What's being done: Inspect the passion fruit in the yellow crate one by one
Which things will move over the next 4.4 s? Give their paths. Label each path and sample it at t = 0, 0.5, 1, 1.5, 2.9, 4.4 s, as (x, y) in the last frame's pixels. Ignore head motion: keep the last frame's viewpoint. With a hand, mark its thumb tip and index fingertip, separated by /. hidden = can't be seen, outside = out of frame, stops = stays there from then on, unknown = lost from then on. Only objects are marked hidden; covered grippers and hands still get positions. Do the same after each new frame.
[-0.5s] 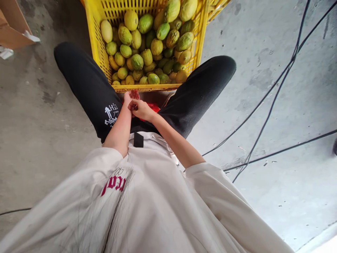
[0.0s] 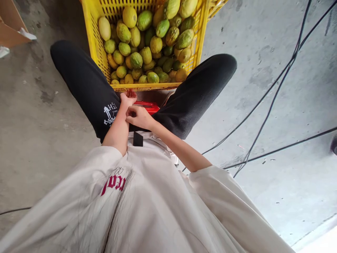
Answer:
left hand: (127, 92)/(127, 86) (127, 91)/(125, 87) (126, 93)/(123, 85) (127, 93)/(122, 88) (128, 93)/(127, 86) (135, 77)/(139, 73)
right hand: (128, 119)/(126, 118) (125, 113)/(121, 115) (124, 129)/(119, 132) (126, 112)/(120, 114) (141, 99)/(141, 97) (140, 75)/(138, 77)

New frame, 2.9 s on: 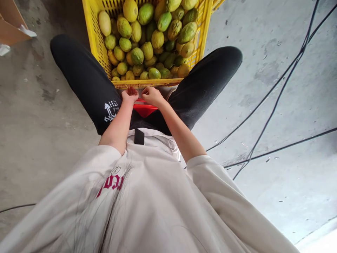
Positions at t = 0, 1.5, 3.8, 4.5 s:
left hand: (129, 90)/(128, 83) (136, 74)/(140, 69) (178, 83)/(177, 84) (141, 47)/(152, 48)
right hand: (142, 97)/(142, 94) (140, 72)/(139, 74) (131, 71)/(133, 85) (145, 76)/(143, 82)

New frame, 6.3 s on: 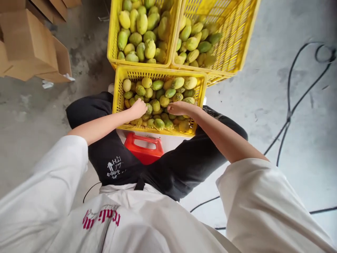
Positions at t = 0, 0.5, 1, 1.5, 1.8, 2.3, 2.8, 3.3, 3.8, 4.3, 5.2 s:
yellow-green passion fruit: (177, 83) (177, 83) (177, 83) (179, 87) hidden hidden hidden (152, 103) (150, 109) (151, 108) (165, 89)
green passion fruit: (157, 85) (157, 85) (157, 85) (157, 85) (157, 85) (157, 85) (157, 85) (158, 85) (159, 87) (160, 95) (183, 86)
left hand: (142, 111)/(145, 111) (143, 115)/(147, 104) (148, 118)/(149, 108) (154, 125)/(160, 124) (150, 117)/(155, 114) (154, 126)/(152, 123) (162, 114)/(159, 115) (151, 98)/(150, 100) (150, 102)/(153, 106) (150, 103)/(153, 105) (163, 73)/(169, 82)
right hand: (170, 110)/(168, 112) (157, 114)/(154, 115) (154, 100)/(156, 103) (169, 91)/(170, 86) (161, 116)/(158, 117) (163, 119)/(158, 121) unknown

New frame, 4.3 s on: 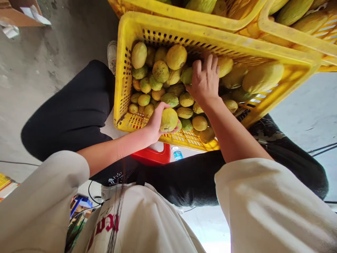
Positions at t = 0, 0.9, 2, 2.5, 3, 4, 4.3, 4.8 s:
yellow-green passion fruit: (168, 119) (207, 107) (161, 115) (163, 122) (167, 117) (166, 119) stops
green passion fruit: (189, 75) (253, 109) (206, 123) (192, 127) (190, 121) (189, 120) (193, 122) (196, 117)
left hand: (169, 100)/(173, 109) (222, 65)/(227, 97) (163, 99)/(166, 101) (176, 110)/(170, 113) (167, 99)/(173, 103) (172, 106)/(171, 105) (176, 110)/(172, 111) (176, 107)/(171, 106)
right hand: (190, 89)/(190, 67) (285, 94)/(235, 80) (228, 113)/(204, 114) (192, 109)/(200, 116) (203, 106)/(199, 113) (192, 109)/(195, 112) (191, 106)/(198, 109) (208, 104)/(201, 107)

